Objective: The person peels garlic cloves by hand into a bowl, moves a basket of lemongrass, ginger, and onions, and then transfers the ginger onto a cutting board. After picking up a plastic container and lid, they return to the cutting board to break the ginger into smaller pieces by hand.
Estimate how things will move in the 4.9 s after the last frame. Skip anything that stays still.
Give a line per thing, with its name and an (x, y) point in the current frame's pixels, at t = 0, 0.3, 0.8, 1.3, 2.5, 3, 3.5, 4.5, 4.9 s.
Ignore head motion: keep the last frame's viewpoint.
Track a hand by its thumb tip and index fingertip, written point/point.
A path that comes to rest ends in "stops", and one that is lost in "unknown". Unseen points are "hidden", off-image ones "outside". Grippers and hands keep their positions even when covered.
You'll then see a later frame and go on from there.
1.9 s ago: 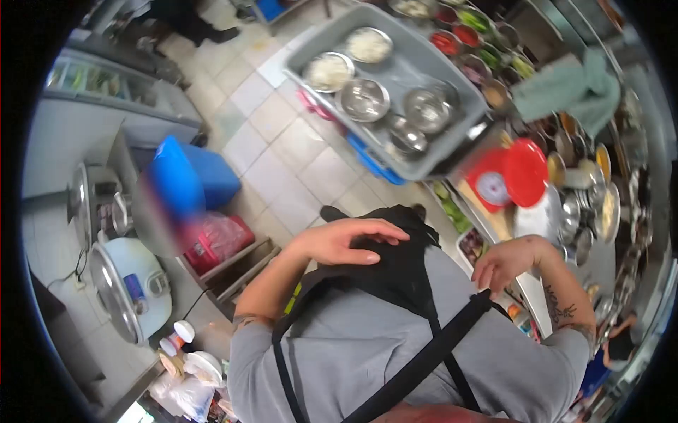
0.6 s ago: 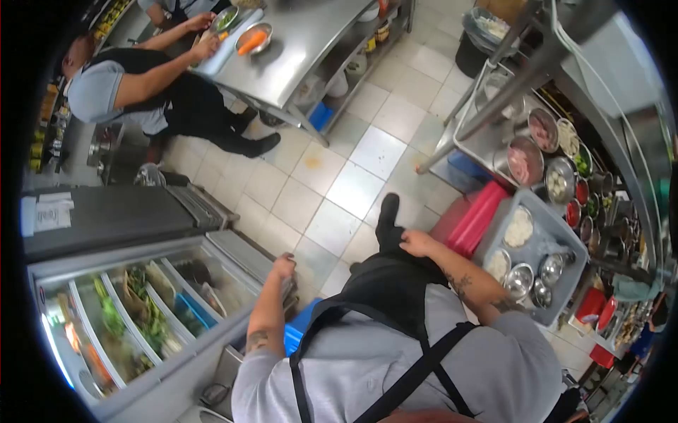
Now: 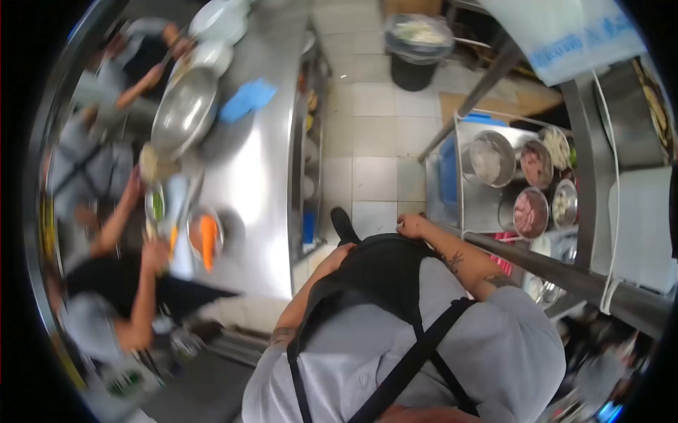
clear plastic container: hidden hidden hidden (582, 178) (582, 178) (582, 178) (582, 178) (600, 175) (599, 190)
left hand: (361, 256)/(362, 251) (352, 177)/(354, 169) (408, 99)/(407, 102) (451, 73)/(451, 79) (583, 107)/(580, 109) (600, 127)/(598, 126) (598, 163)/(592, 162) (601, 165)/(598, 168) (600, 174)/(599, 176)
right hand: (397, 229)/(398, 222) (397, 178)/(402, 177) (440, 110)/(444, 115) (476, 71)/(480, 79) (603, 118)/(602, 126) (599, 156)/(596, 158) (595, 179)/(592, 186) (602, 176)/(600, 182) (601, 191)/(598, 194)

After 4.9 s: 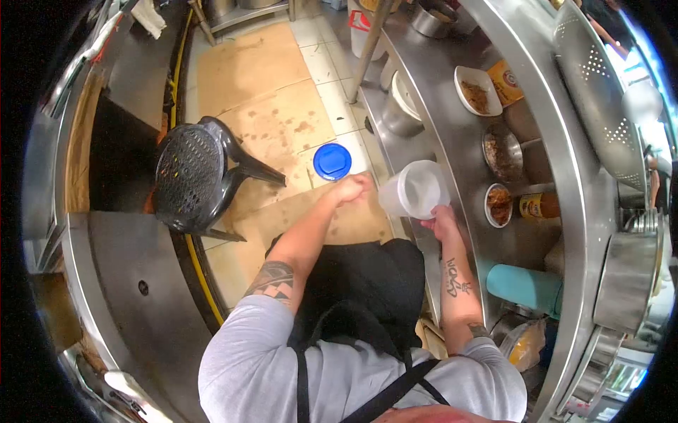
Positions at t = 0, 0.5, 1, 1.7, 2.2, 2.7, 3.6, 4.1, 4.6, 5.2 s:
clear plastic container: (414, 190) (422, 188) (423, 186) (420, 181) (425, 186) (419, 173) (419, 173) hidden hidden hidden
round blue lid: (332, 162) (332, 162) (312, 168) (336, 143) (436, 183) (439, 173) (439, 173) hidden hidden hidden
left hand: (369, 189)/(370, 188) (325, 193)/(326, 178) (320, 187)/(320, 183) (305, 141)/(311, 137) (419, 158)/(416, 162) (374, 172)/(372, 175) (285, 128)/(283, 135) outside outside outside
right hand: (433, 203)/(431, 199) (442, 206)/(436, 209) (445, 207)/(437, 208) (443, 196)/(437, 197) (450, 204)/(437, 200) (410, 245)/(398, 251) unknown

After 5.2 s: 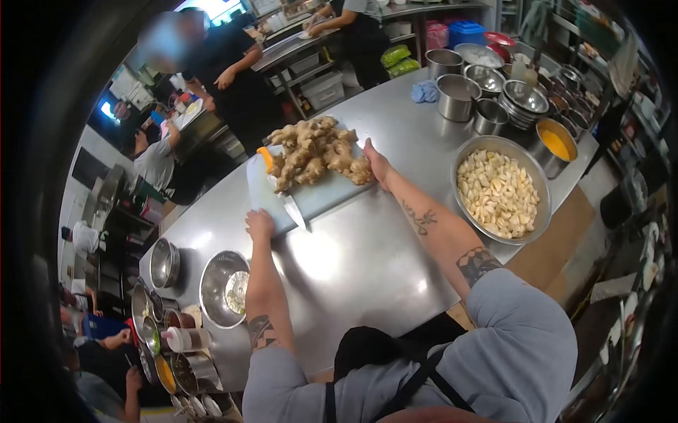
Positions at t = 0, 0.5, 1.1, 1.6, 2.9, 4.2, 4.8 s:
light blue cutting board: (309, 182) (329, 216) (350, 265) (348, 274) stops
orange-handled knife: (283, 190) (299, 233) (321, 287) (331, 280) stops
pile of ginger roots: (317, 152) (339, 191) (364, 245) (376, 239) (401, 180) (394, 190) (394, 190)
left hand: (262, 210)/(253, 212) (282, 261)/(271, 260) (316, 323)/(292, 315) (362, 286)/(360, 229) (404, 196)/(391, 191) (396, 124)/(392, 120) (396, 131)/(389, 127)
right hand: (368, 139)/(364, 152) (401, 181)/(394, 193) (433, 276)/(440, 242) (434, 300)/(437, 255) (454, 254)/(460, 222) (477, 255)/(474, 248) (478, 260)/(475, 256)

